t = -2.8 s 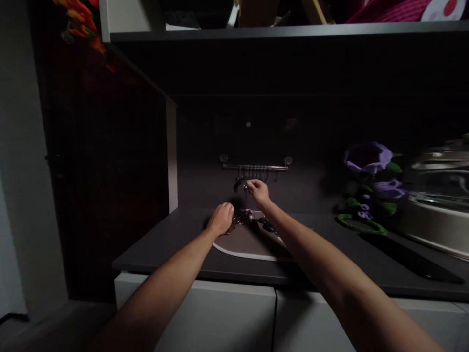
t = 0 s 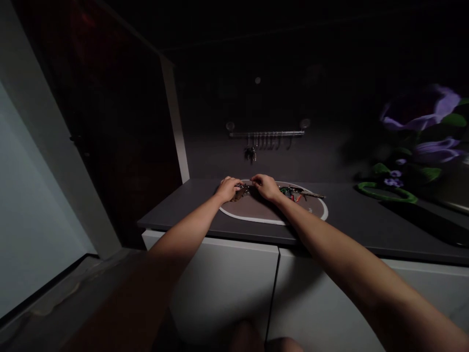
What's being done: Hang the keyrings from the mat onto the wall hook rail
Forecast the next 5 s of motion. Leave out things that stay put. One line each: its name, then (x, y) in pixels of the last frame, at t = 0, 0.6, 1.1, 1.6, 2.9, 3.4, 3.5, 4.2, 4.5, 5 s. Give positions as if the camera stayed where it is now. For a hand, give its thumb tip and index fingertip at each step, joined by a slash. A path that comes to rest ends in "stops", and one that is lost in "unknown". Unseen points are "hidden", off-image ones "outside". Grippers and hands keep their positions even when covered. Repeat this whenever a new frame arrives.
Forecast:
small keyring with black and silver keys: hidden (241, 190) (242, 186) (243, 184) (246, 181) (256, 175) (258, 171) (257, 151) stops
left hand: (239, 188)/(244, 185) (238, 184)/(240, 185) (239, 180)/(241, 180) stops
right hand: (254, 183)/(249, 181) (251, 185)/(247, 184) (246, 187)/(244, 184) (245, 185)/(245, 184) (249, 176)/(248, 178) (259, 170)/(258, 172) (262, 166)/(261, 168) (262, 143)/(260, 146) (261, 143)/(259, 147) (261, 147)/(259, 150)

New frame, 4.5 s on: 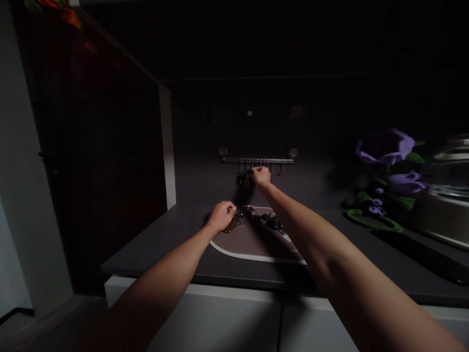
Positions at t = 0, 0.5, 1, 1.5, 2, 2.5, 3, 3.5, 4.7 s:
small keyring with silver keys: hidden hidden hidden hidden hidden (234, 217) (235, 217) (235, 213) (248, 202)
left hand: (234, 208)/(235, 212) (234, 208)/(235, 211) (233, 207)/(234, 210) (225, 205)/(228, 208) (228, 211)/(230, 212) (230, 215)/(231, 216) (232, 212)/(234, 214) (233, 206)/(235, 209) (246, 198)/(246, 200)
right hand: (253, 168)/(250, 172) (253, 172)/(251, 175) (252, 179)/(250, 178) (249, 191)/(248, 189) (243, 212)/(239, 211) (242, 216)/(239, 216) (242, 216)/(240, 217) (240, 212)/(239, 212) (250, 199)/(250, 202)

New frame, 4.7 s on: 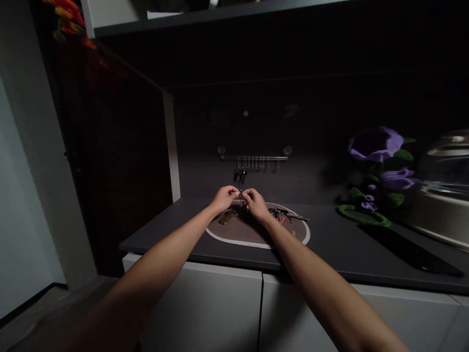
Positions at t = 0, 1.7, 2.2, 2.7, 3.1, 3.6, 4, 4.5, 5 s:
small keyring with silver keys: (241, 197) (248, 175) stops
keyring with brown strap: (227, 217) (227, 217) (227, 217) (227, 217) (227, 217) (227, 217) (230, 210) (230, 206) (231, 203)
left hand: (239, 193)/(240, 194) (232, 196)/(234, 199) (230, 195)/(231, 199) (229, 198)/(231, 199) (233, 206)/(234, 205) (236, 212)/(235, 210) (234, 209)/(235, 205) (234, 199)/(235, 195) (234, 195)/(235, 191)
right hand: (243, 193)/(244, 196) (249, 169)/(248, 171) unknown

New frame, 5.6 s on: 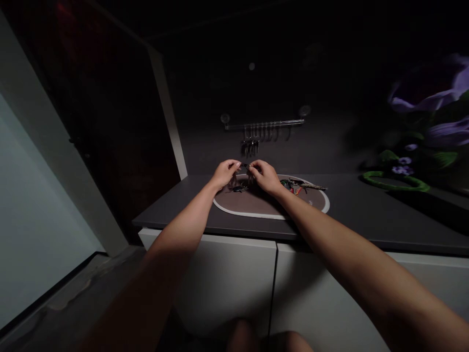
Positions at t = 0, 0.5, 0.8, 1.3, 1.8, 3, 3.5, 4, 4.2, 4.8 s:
keyring with brown strap: (243, 174) (246, 178) (245, 179) (242, 178) (241, 176) (257, 149) (256, 152) stops
left hand: (241, 163)/(242, 165) (248, 169)/(247, 174) (249, 170)/(249, 171) (247, 165)/(245, 166) (246, 163)/(246, 163) (242, 170)/(244, 174) (241, 170)/(243, 174) (239, 171)/(243, 174) (239, 172)/(244, 174) (244, 177)/(245, 180)
right hand: (251, 167)/(249, 168) (253, 163)/(251, 166) (251, 165)/(249, 167) (249, 165)/(250, 168) (255, 161)/(256, 163) (266, 132)/(265, 135) (265, 138)/(264, 141) unknown

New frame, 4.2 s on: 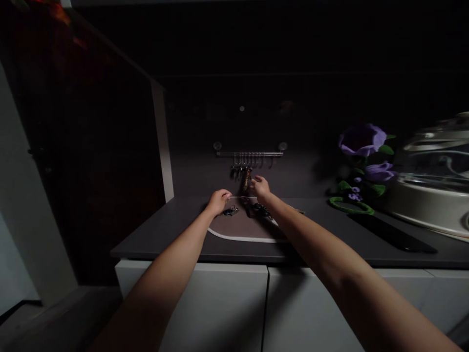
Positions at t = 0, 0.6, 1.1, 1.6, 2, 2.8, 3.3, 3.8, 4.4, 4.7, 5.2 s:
key bunch with dark teal fob: (230, 211) (230, 211) (230, 211) (231, 210) (233, 209) (230, 205) (234, 201) (237, 198) (240, 197) (241, 197) (244, 197)
left hand: (229, 195)/(232, 197) (233, 200)/(233, 203) (236, 208)/(237, 208) (235, 209)/(235, 211) (234, 206)/(235, 208) (232, 194)/(233, 197) (228, 188)/(229, 191) (230, 186)/(230, 189) (232, 188)/(232, 191) (237, 192)/(236, 195) (242, 198)/(239, 198)
right hand: (252, 180)/(254, 175) (242, 200)/(239, 200) (242, 205)/(239, 204) (243, 205)/(239, 205) (243, 205)/(239, 204) (243, 204)/(239, 203) (240, 199)/(237, 197) (239, 195)/(238, 195) (243, 188)/(243, 189) (244, 186)/(244, 188) (247, 184)/(247, 186)

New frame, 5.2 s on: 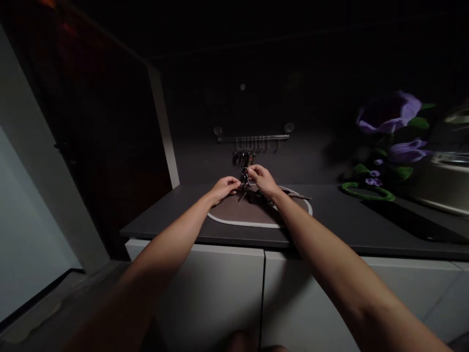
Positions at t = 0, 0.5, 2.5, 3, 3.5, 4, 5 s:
key bunch with dark teal fob: (245, 183) (258, 167) (257, 160) stops
keyring with pink charm: hidden (249, 189) (249, 189) (247, 187) (247, 188) (246, 187) (243, 179)
left hand: (242, 183)/(240, 184) (245, 168)/(244, 168) (245, 184)/(247, 184) (247, 190)/(247, 192) (246, 187)/(246, 189) (242, 177)/(244, 179) (239, 170)/(242, 172)
right hand: (247, 169)/(248, 172) (261, 157)/(260, 161) (261, 157)/(262, 155) (257, 179)/(254, 178) (255, 183)/(251, 183) (254, 183)/(250, 181) (249, 179)/(247, 175)

